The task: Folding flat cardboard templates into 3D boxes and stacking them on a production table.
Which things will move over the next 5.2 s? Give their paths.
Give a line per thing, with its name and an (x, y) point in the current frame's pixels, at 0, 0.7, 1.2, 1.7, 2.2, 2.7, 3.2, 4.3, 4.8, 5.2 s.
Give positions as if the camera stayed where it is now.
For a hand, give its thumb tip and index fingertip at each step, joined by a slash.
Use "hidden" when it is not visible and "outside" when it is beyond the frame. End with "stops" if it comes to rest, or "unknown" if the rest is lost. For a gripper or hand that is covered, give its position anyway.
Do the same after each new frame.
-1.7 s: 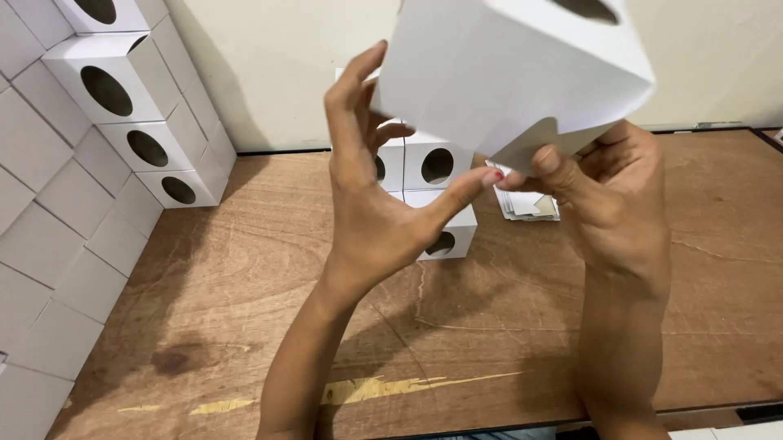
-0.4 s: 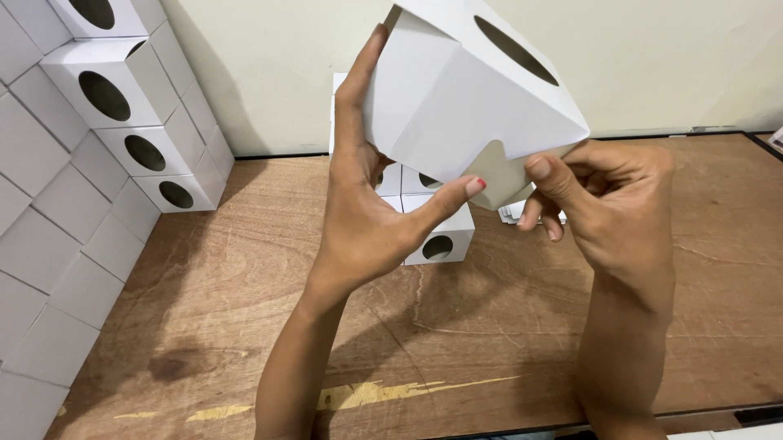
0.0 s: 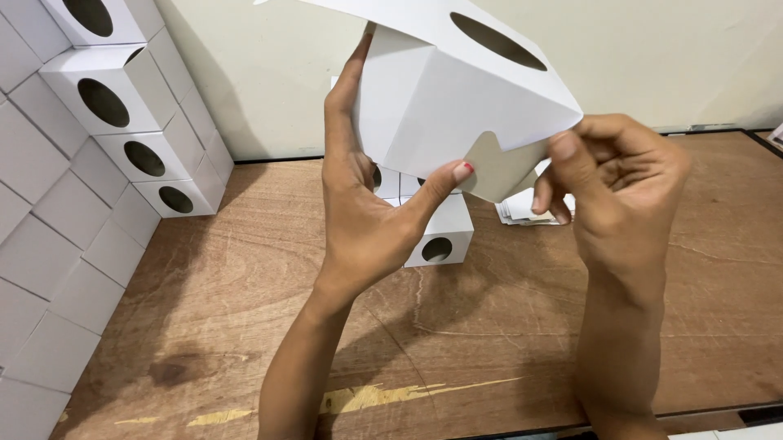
white cardboard box with oval window: (462, 95) (456, 88) (447, 84) (446, 81) (452, 79) (439, 74) (417, 71) (461, 91) (468, 101) (460, 91)
left hand: (467, 161)/(361, 48) (462, 158)/(345, 53) (463, 156)/(336, 57) (461, 155)/(331, 61) (462, 154)/(339, 61) (454, 151)/(309, 63) (437, 143)/(295, 67) (469, 161)/(369, 75) (474, 169)/(381, 83) (465, 161)/(372, 73)
right hand: (553, 135)/(548, 138) (558, 130)/(565, 125) (545, 137)/(552, 124) (534, 140)/(547, 130) (528, 149)/(542, 148) (522, 155)/(538, 137) (496, 171)/(519, 131) (576, 146)/(575, 128) (587, 127)/(586, 127) (584, 127)/(579, 128)

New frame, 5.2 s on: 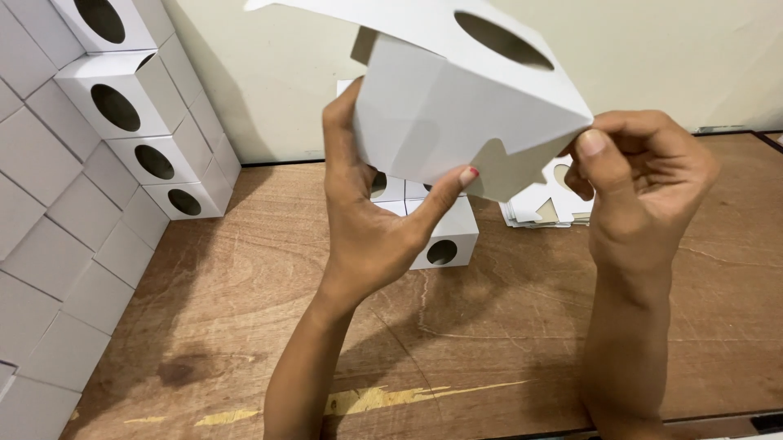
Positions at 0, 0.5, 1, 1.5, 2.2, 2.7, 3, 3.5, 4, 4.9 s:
white cardboard box with oval window: (465, 98) (476, 72) (435, 133) (452, 180) (487, 144) (481, 129) (475, 124) (515, 151) (525, 139) (512, 129)
left hand: (470, 168)/(378, 81) (447, 160)/(427, 139) (367, 114)/(349, 95) (400, 117)/(392, 98) (479, 189)/(496, 142) (470, 191)/(485, 127) (449, 188)/(475, 132) (479, 268)/(445, 82) (501, 191)/(461, 69) (493, 176)/(455, 79)
right hand: (589, 133)/(584, 133) (495, 176)/(594, 101) (540, 195)/(572, 111) (501, 246)/(503, 162) (526, 167)/(525, 114) (509, 190)/(512, 122) (509, 184)/(505, 135) (544, 149)/(584, 83) (555, 170)/(615, 93) (530, 172)/(585, 102)

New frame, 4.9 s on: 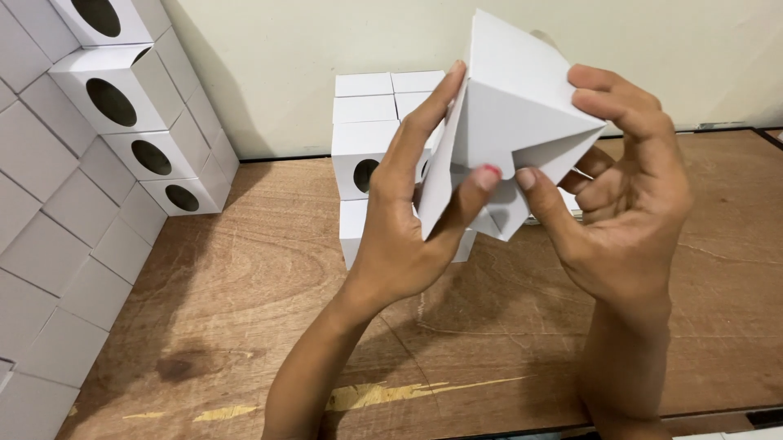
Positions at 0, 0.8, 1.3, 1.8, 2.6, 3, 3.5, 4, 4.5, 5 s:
white cardboard box with oval window: (511, 122) (503, 127) (500, 107) (509, 117) (476, 214) (500, 141) (473, 127) (451, 224) (511, 147) (487, 132)
left hand: (491, 169)/(454, 70) (475, 152)/(429, 89) (407, 136)/(436, 93) (414, 137)/(438, 86) (448, 150)/(464, 151) (381, 137)/(390, 128) (410, 140)/(403, 69) (407, 129)/(443, 105) (381, 127)/(352, 68) (443, 154)/(444, 147)
right hand: (529, 166)/(585, 95) (497, 194)/(564, 126) (521, 156)/(580, 74) (551, 156)/(606, 64) (496, 179)/(499, 146) (562, 123)/(591, 116) (528, 174)/(626, 59) (530, 222)/(540, 208) (624, 108)/(676, 110) (576, 144)/(640, 128)

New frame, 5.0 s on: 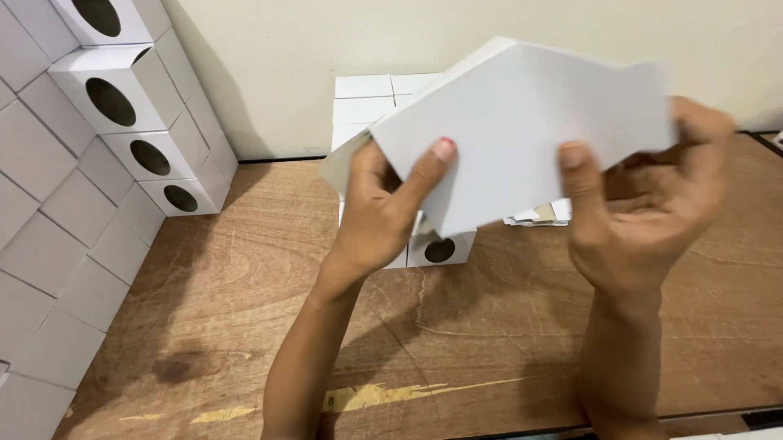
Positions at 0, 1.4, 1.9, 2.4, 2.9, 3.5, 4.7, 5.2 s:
white cardboard box with oval window: (489, 132) (442, 139) (454, 140) (435, 134) (433, 129) (407, 109) (394, 103) (410, 104)
left hand: (445, 154)/(446, 147) (478, 189)/(457, 159) (485, 211)/(485, 195) (467, 186)/(459, 167) (465, 173)/(450, 152) (441, 185)/(417, 138) (410, 180)/(358, 118) (419, 156)/(378, 97)
right hand: (578, 145)/(641, 129) (534, 172)/(533, 158) (551, 171)/(559, 161) (523, 168)/(529, 165) (521, 163)/(527, 160) (512, 201)/(523, 183) (507, 191)/(517, 183) (515, 186)/(521, 176)

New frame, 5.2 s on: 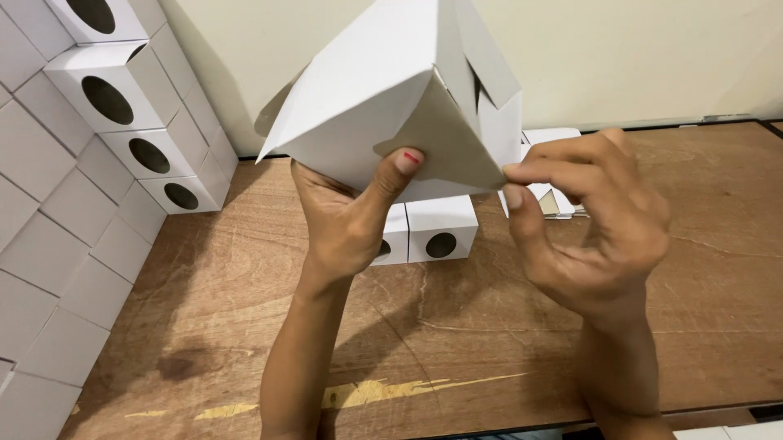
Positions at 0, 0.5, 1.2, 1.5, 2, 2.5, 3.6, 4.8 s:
white cardboard box with oval window: (401, 100) (411, 105) (431, 115) (445, 122) (454, 127) (404, 113) (397, 180) (385, 194)
left hand: (411, 154)/(370, 94) (449, 172)/(430, 136) (464, 193)/(465, 180) (469, 202)/(478, 192) (471, 213)/(485, 203) (396, 138)/(414, 136) (375, 289)/(369, 295) (286, 270)/(322, 293)
right hand: (511, 183)/(517, 173) (521, 182)/(530, 170) (534, 181)/(548, 171) (547, 180)/(558, 175) (568, 178)/(577, 177) (506, 196)/(558, 119) (516, 275)/(541, 167) (518, 281)/(533, 208)

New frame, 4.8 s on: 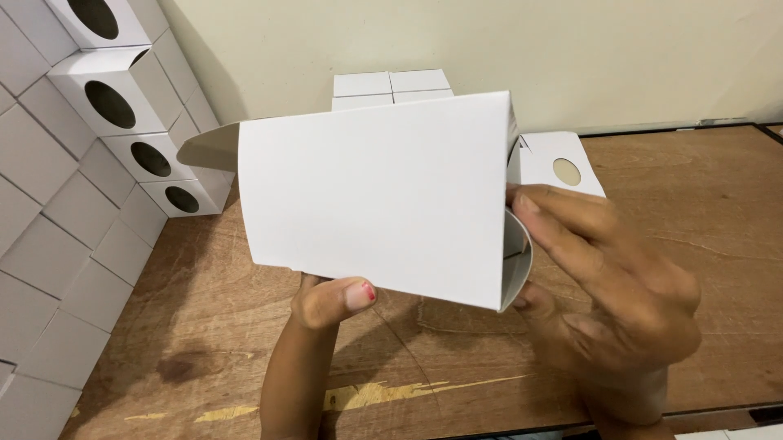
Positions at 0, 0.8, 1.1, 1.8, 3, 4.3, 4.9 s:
white cardboard box with oval window: (385, 198) (404, 196) (417, 178) (451, 180) (495, 143) (526, 125) (474, 109)
left hand: (287, 274)/(323, 296) (354, 276)/(345, 280) (350, 260)/(379, 256) (333, 180)/(393, 128) (458, 209)/(402, 67) (464, 184)/(388, 64) (405, 190)/(421, 120)
right hand: (518, 285)/(532, 212) (510, 304)/(508, 251) (495, 310)/(523, 254) (481, 316)/(529, 236) (547, 200)/(597, 122) (551, 194)/(612, 97) (523, 198)/(530, 175)

